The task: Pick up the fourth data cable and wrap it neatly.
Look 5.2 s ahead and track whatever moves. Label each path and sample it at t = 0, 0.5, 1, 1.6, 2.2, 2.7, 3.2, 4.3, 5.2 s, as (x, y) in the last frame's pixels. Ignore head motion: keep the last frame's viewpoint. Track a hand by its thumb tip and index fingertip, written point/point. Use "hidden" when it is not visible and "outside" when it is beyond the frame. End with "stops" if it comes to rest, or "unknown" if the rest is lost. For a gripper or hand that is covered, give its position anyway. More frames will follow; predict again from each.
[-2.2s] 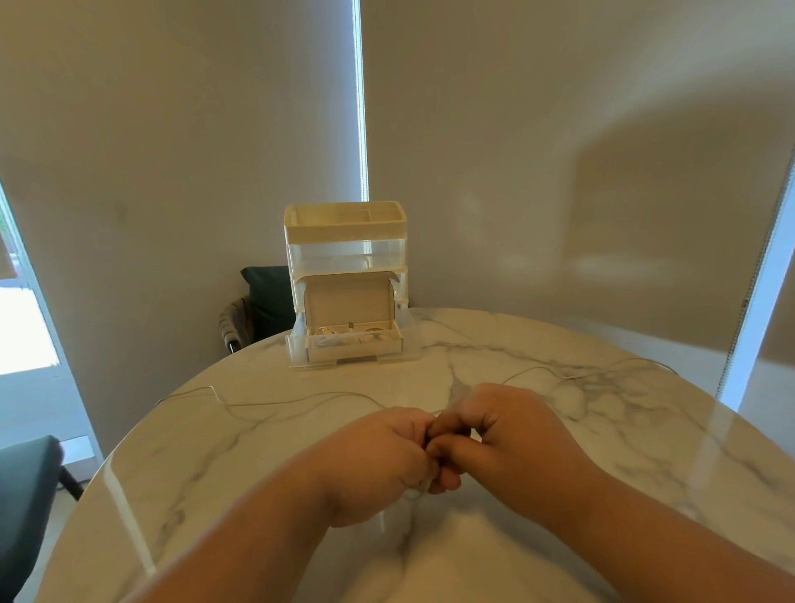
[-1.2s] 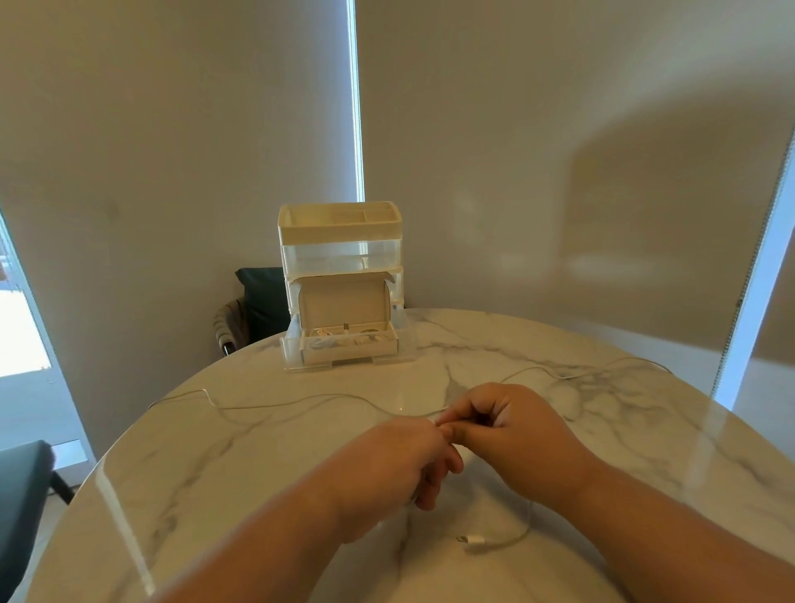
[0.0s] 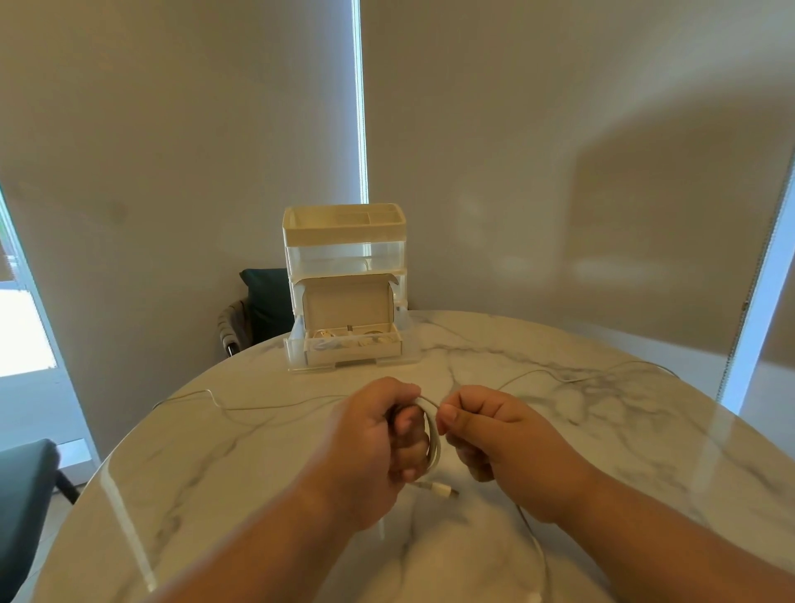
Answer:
white data cable: (431, 438) (424, 427) (413, 418) (414, 419) (391, 395) (380, 396) (375, 402) (399, 446) (398, 451)
left hand: (421, 394)/(400, 433) (402, 386)/(383, 423) (385, 375)/(366, 412) (384, 374)/(366, 409) (358, 366)/(362, 367) (369, 353)/(388, 347) (369, 365)/(381, 360) (417, 413)/(423, 425) (415, 428)/(419, 423)
right hand: (442, 411)/(443, 437) (433, 419)/(447, 454) (422, 425)/(430, 448) (423, 428)/(434, 453) (414, 457)/(386, 456) (420, 455)/(396, 461) (406, 464)/(387, 462) (407, 470)/(398, 477) (405, 481)/(411, 491)

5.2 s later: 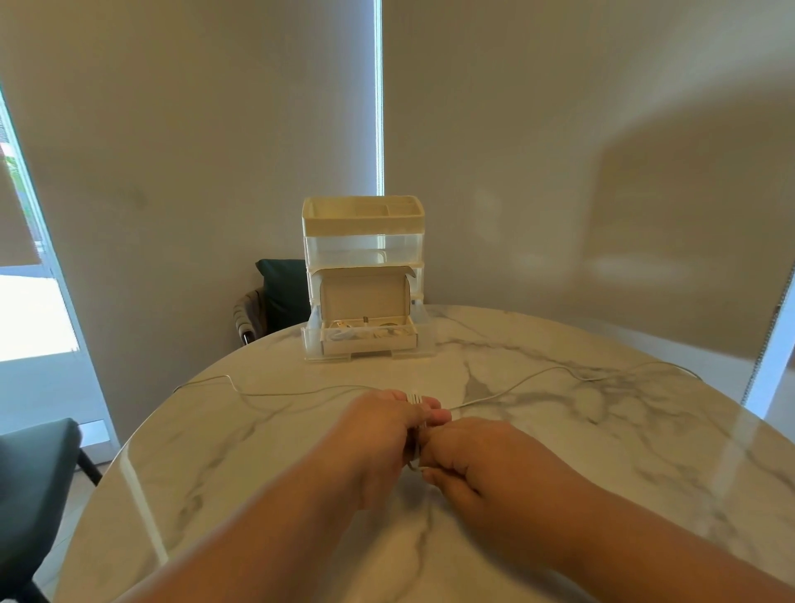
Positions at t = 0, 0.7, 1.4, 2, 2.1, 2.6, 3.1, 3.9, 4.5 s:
white data cable: (416, 441) (431, 442) (436, 478) (441, 474) (441, 478) (447, 479) (456, 467) (451, 447) (440, 436)
left hand: (433, 419)/(437, 415) (439, 427)/(444, 438) (456, 479)/(479, 467) (456, 476)/(479, 462) (457, 476)/(481, 463) (459, 483)/(477, 477) (459, 487)/(486, 479) (451, 397)/(447, 434) (439, 390)/(429, 422)
right hand: (425, 471)/(430, 482) (436, 464)/(428, 469) (454, 448)/(446, 456) (451, 445)/(447, 445) (455, 448)/(447, 445) (461, 447)/(455, 448) (497, 419)/(458, 425) (459, 401)/(460, 423) (461, 419)/(460, 425)

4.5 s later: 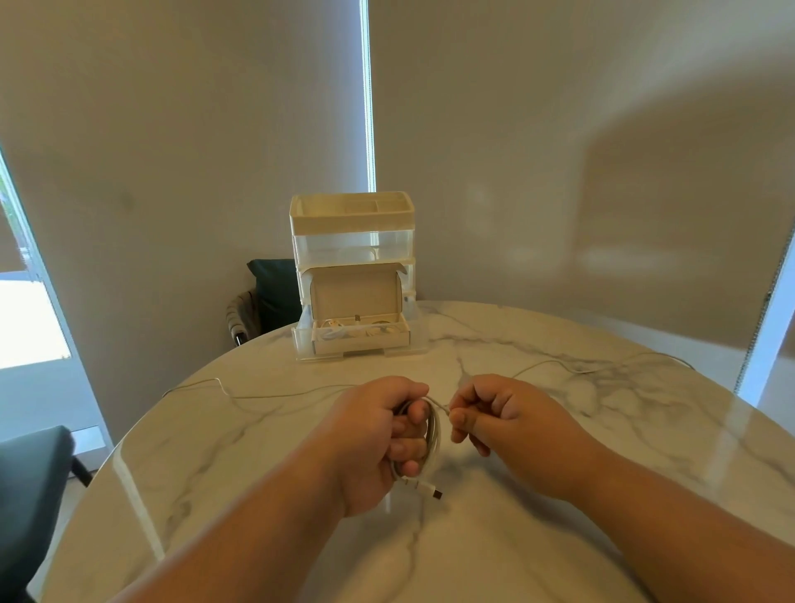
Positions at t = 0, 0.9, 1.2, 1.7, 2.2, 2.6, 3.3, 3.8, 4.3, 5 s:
white data cable: (430, 435) (435, 433) (437, 428) (438, 428) (430, 428) (440, 420) (434, 419) (444, 437) stops
left hand: (428, 388)/(418, 421) (429, 387)/(427, 420) (431, 385)/(429, 422) (439, 381)/(439, 423) (432, 377)/(439, 420) (432, 372)/(445, 411) (429, 371)/(436, 407) (442, 382)/(447, 418) (441, 391)/(437, 416) (435, 399)/(428, 419)
right hand: (451, 416)/(451, 423) (432, 443)/(415, 430) (428, 450)/(431, 435) (422, 432)/(416, 425) (420, 416)/(418, 424) (426, 407)/(428, 419) (418, 410)/(429, 421) (454, 415)/(454, 417) (450, 415)/(420, 411) (454, 418)/(435, 388)

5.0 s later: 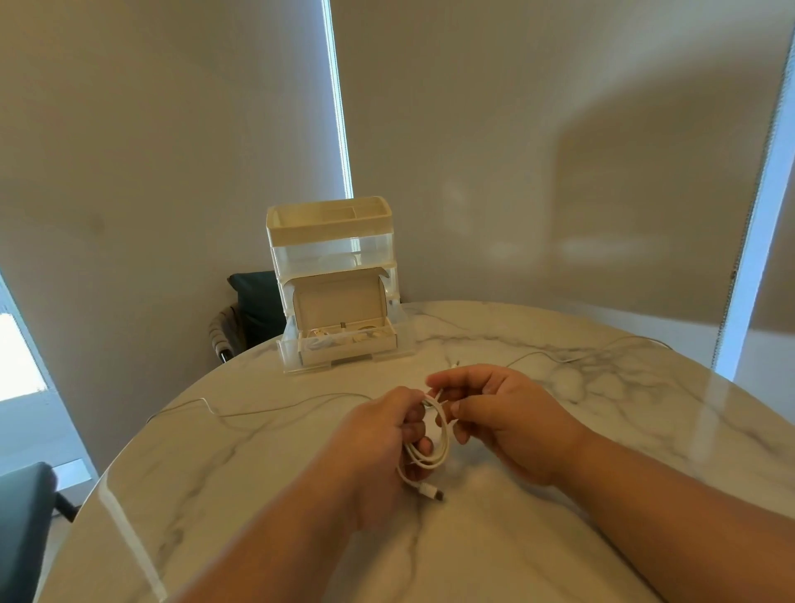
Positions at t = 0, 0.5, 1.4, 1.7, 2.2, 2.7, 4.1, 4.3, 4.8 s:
white data cable: (432, 441) (433, 459) (417, 398) (432, 398) (431, 403) (423, 399) (419, 382) (425, 398) (436, 407)
left hand: (424, 400)/(419, 421) (432, 398)/(444, 428) (385, 359)/(414, 380) (399, 360)/(428, 381) (402, 361)/(435, 380) (388, 360)/(421, 381) (388, 364)/(386, 372) (406, 376)/(398, 384) (411, 383)/(402, 393)
right hand: (444, 417)/(423, 389) (435, 415)/(426, 393) (430, 414)/(414, 409) (438, 407)/(426, 407) (434, 374)/(406, 400) (418, 418)/(424, 380) (456, 380)/(457, 377) (433, 403)/(449, 395) (422, 437)/(420, 384)

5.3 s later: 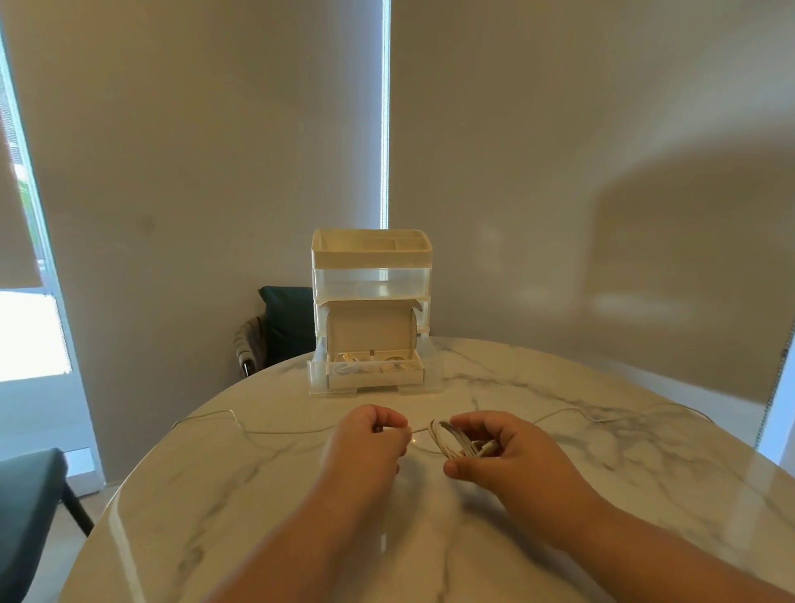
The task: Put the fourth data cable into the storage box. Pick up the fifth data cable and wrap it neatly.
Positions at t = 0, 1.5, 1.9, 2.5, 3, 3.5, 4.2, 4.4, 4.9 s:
white data cable: (452, 440) hidden hidden (393, 349) stops
white data cable: (422, 448) (422, 448) (422, 448) (422, 448) (422, 448) (462, 443) (451, 413) (456, 409) (471, 405)
left hand: (406, 424)/(406, 419) (352, 376)/(344, 362) (353, 378)/(349, 364) (336, 380)/(339, 366) (352, 439)/(353, 440) (394, 433)/(375, 447) (335, 414)/(343, 416) (352, 417)/(357, 426) (448, 451)/(463, 435)
right hand: (441, 472)/(449, 428) (398, 344)/(402, 351) (404, 350)/(407, 359) (403, 330)/(399, 336) (446, 472)/(444, 433) (500, 431)/(502, 434) (517, 426)/(533, 446) (541, 423)/(544, 429) (440, 438)/(429, 411)

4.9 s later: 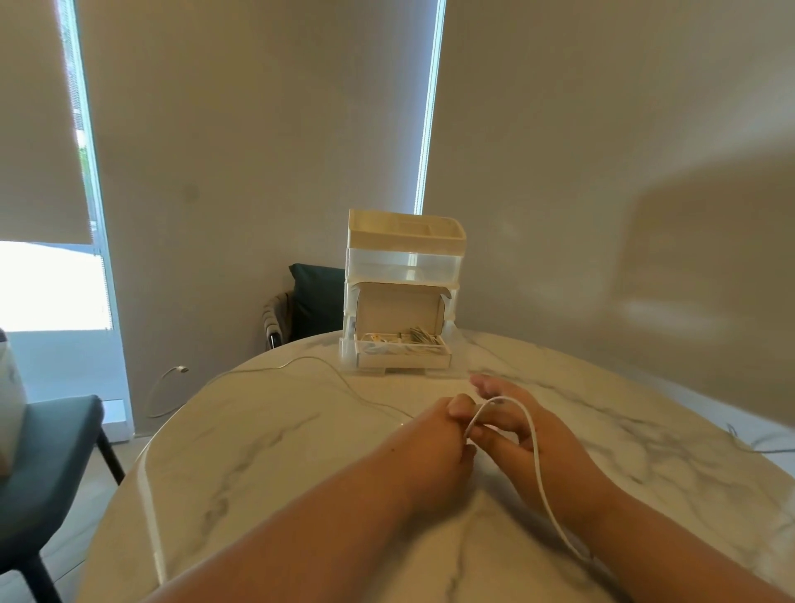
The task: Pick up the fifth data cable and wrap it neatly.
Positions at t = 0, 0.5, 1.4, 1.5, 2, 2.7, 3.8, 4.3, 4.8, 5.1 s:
white data cable: (497, 400) (527, 447) (498, 439) (496, 440) (497, 439) (472, 436) (496, 431) (452, 461) (490, 360) (474, 366)
left hand: (471, 442)/(489, 428) (417, 412)/(400, 406) (434, 435)/(427, 443) (437, 440)/(431, 448) (453, 446)/(437, 447) (399, 400)/(387, 355) (421, 390)/(421, 415) (474, 416)/(467, 454) (325, 346)/(337, 338) (364, 352)/(382, 362)
right hand: (468, 426)/(458, 399) (546, 403)/(540, 419) (509, 444)/(500, 420) (509, 443)/(498, 416) (521, 424)/(504, 402) (488, 453)/(477, 454) (521, 396)/(502, 405) (456, 485)/(452, 499) (495, 411)/(521, 349) (560, 424)/(551, 432)

